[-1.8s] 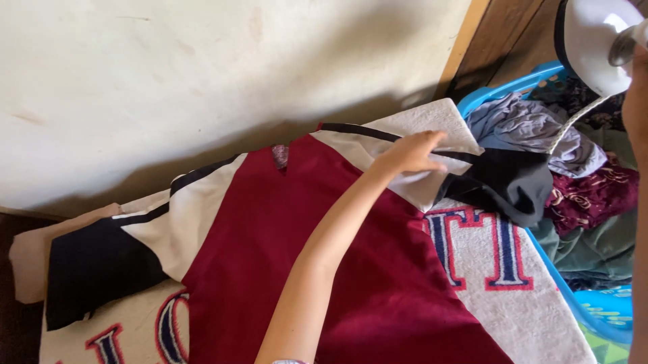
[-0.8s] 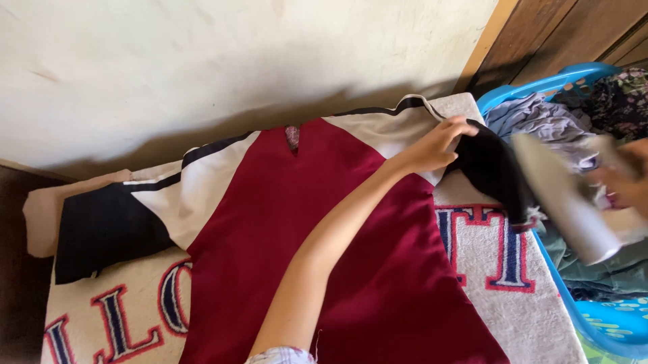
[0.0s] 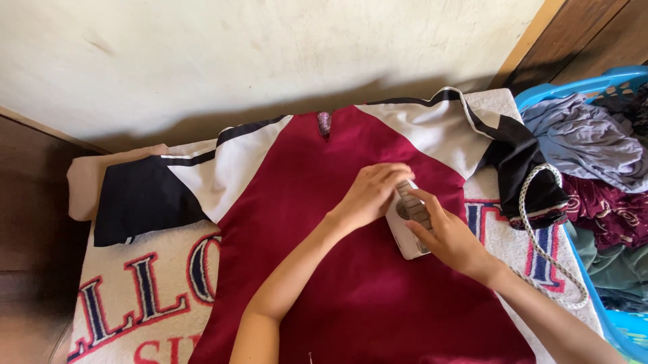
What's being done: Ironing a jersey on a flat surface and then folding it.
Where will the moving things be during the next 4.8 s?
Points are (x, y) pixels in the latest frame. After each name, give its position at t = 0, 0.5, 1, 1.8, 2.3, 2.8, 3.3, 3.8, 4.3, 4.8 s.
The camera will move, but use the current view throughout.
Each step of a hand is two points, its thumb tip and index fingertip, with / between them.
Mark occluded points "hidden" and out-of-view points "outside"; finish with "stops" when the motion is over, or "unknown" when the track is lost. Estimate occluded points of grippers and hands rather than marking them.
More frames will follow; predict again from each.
white corded clothes iron: (412, 217) (391, 174) (425, 198) (351, 144) (390, 235) (365, 162) (321, 212) (317, 154) (277, 223) (274, 225)
left hand: (394, 193)/(408, 177) (348, 181)/(337, 158) (344, 181)/(336, 158) (343, 180)/(332, 156) (337, 177)/(331, 157) (275, 170)/(263, 157) (208, 202)/(219, 212) (224, 198)/(205, 193) stops
right hand: (407, 226)/(414, 191) (397, 171)/(386, 148) (432, 196)/(419, 170) (354, 138)/(342, 115) (401, 242)/(377, 222) (361, 156)/(356, 133) (323, 208)/(304, 195) (313, 151)/(299, 130) (278, 222)/(251, 212) (277, 227)/(247, 220)

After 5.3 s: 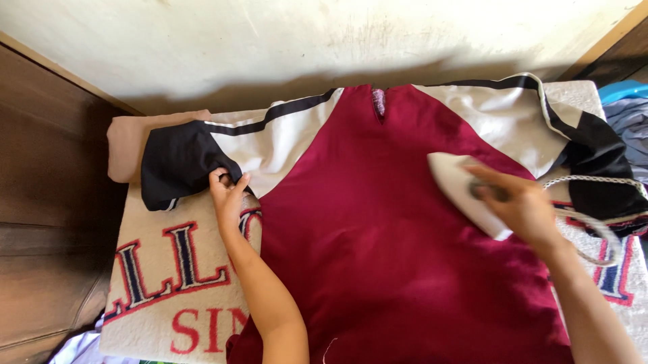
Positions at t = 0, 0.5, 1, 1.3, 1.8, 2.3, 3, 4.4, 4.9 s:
maroon jersey with white and black sleeves: (397, 233) (394, 232) (395, 234) (395, 231) (394, 237) (392, 241) (395, 247) (388, 233) (390, 224)
white corded clothes iron: (472, 193) (473, 172) (419, 164) (353, 203) (336, 205) (523, 213) (548, 236) (623, 255) (623, 255)
left hand: (247, 175)/(229, 168) (246, 176)/(229, 170) (245, 180)/(227, 172) (242, 179)/(226, 172) (243, 176)/(226, 169) (244, 178)/(227, 171) (270, 196)/(263, 190) (265, 187)/(259, 179) (264, 177)/(259, 173)
right hand: (478, 194)/(471, 167) (480, 166)/(475, 142) (423, 168)/(410, 139) (360, 212)/(332, 196) (337, 209)/(309, 197) (528, 210)/(530, 183) (556, 234)/(565, 207) outside (560, 152)/(567, 136)

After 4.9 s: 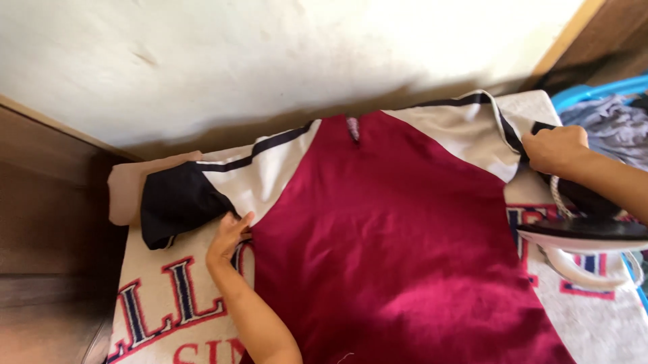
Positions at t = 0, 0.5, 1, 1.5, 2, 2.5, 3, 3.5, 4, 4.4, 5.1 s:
maroon jersey with white and black sleeves: (380, 248) (376, 239) (385, 240) (383, 250) (385, 249) (386, 270) stops
white corded clothes iron: (582, 248) (582, 248) (582, 248) (582, 248) (582, 248) (582, 248) (582, 248) (560, 222) (470, 217) (457, 143) (440, 244)
left hand: (251, 214)/(247, 209) (207, 166)/(179, 165) (255, 149)/(218, 130) (272, 244)/(248, 226) outside/(262, 338) (197, 363)/(205, 324) (223, 358)/(214, 354) (352, 239)/(343, 217) (430, 251)/(404, 211) (387, 227)/(364, 207) (254, 226)/(242, 222)
right hand: (528, 164)/(533, 148) (550, 60)/(536, 52) (476, 141)/(480, 128) (494, 286)/(488, 258) (532, 322)/(563, 310) (610, 321)/(596, 321) (603, 338)/(633, 343) (562, 243)/(568, 233) (469, 205)/(478, 175) (448, 132)/(451, 103) (438, 235)/(436, 206)

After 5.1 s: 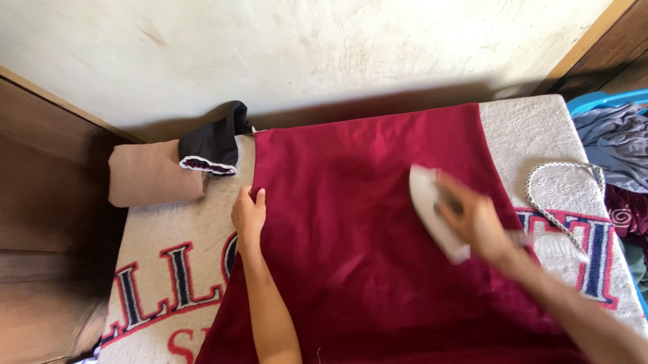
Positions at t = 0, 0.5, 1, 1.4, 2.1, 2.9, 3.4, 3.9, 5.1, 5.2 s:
white corded clothes iron: (440, 212) (423, 141) (416, 269) (391, 169) (370, 227) (284, 205) (447, 198) (428, 177) (282, 150) (288, 154)
left hand: (261, 189)/(250, 185) (260, 185)/(257, 189) (257, 185)/(254, 188) (257, 185)/(255, 188) (257, 184)/(253, 188) (254, 182)/(252, 186) (252, 183)/(251, 186) (256, 163)/(250, 168) (267, 160)/(266, 147) (272, 159)/(269, 145)
right hand: (439, 204)/(440, 176) (419, 136)/(410, 109) (423, 283)/(391, 250) (388, 163)/(385, 129) (373, 228)/(355, 196) (284, 200)/(263, 177) (450, 190)/(446, 160) (425, 173)/(422, 144) (274, 131)/(268, 114) (280, 133)/(273, 116)

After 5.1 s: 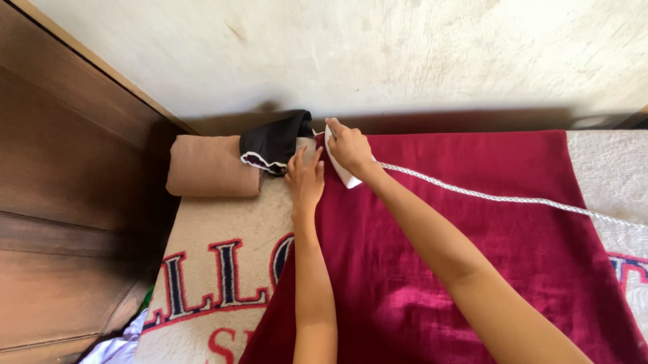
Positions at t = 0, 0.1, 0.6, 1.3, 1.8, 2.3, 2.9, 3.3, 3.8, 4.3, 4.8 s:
white corded clothes iron: (342, 157) (348, 162) (418, 163) (540, 169) (545, 251) (565, 223) (568, 316) (543, 301) (498, 229) (491, 307) (437, 269)
left hand: (320, 164)/(319, 151) (324, 164)/(322, 149) (328, 162)/(316, 147) (327, 163)/(315, 146) (327, 162)/(315, 146) (355, 197)/(338, 175) (464, 251)/(452, 216) (465, 258)/(449, 217) (417, 221)/(394, 186) (308, 209)/(296, 211) (306, 207)/(299, 208)
right hand: (333, 136)/(328, 118) (339, 138)/(333, 120) (412, 144)/(414, 123) (547, 149)/(554, 124) (542, 247)/(542, 213) (561, 214)/(573, 177) (592, 345)/(540, 302) (544, 301)/(541, 257) (500, 229)/(479, 187) (495, 318)/(471, 276) (439, 277)/(409, 246)

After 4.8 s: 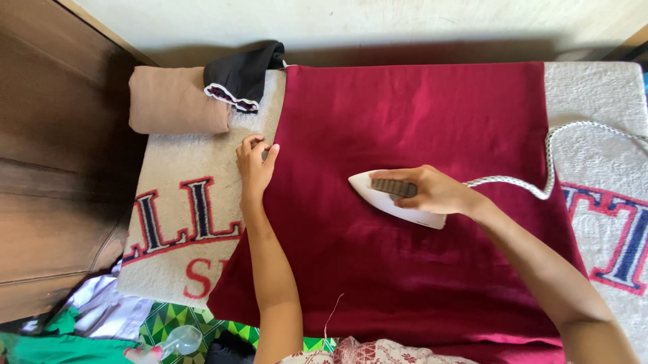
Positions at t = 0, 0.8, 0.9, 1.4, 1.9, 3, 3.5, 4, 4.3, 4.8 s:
maroon jersey with white and black sleeves: (410, 202) (410, 202) (410, 202) (410, 202) (410, 202) (410, 202) (410, 194) (401, 165) (409, 174) (404, 191)
white corded clothes iron: (398, 197) (320, 160) (344, 157) (510, 145) outside (641, 108) stops
left hand: (278, 148)/(272, 150) (276, 147)/(270, 150) (277, 147)/(271, 150) (275, 148)/(269, 149) (281, 150)/(272, 151) (284, 139)/(278, 137) (277, 91)/(281, 94) (286, 31)/(283, 30) (299, 61)/(292, 55) (265, 197)/(264, 190)
right hand: (399, 205)/(372, 177) (318, 156)/(295, 127) (342, 153)/(322, 121) (507, 138)/(513, 98) outside (542, 178)/(546, 158) (548, 98)/(540, 86) (542, 26)/(538, 11) (519, 53)/(529, 31) (544, 205)/(568, 187)

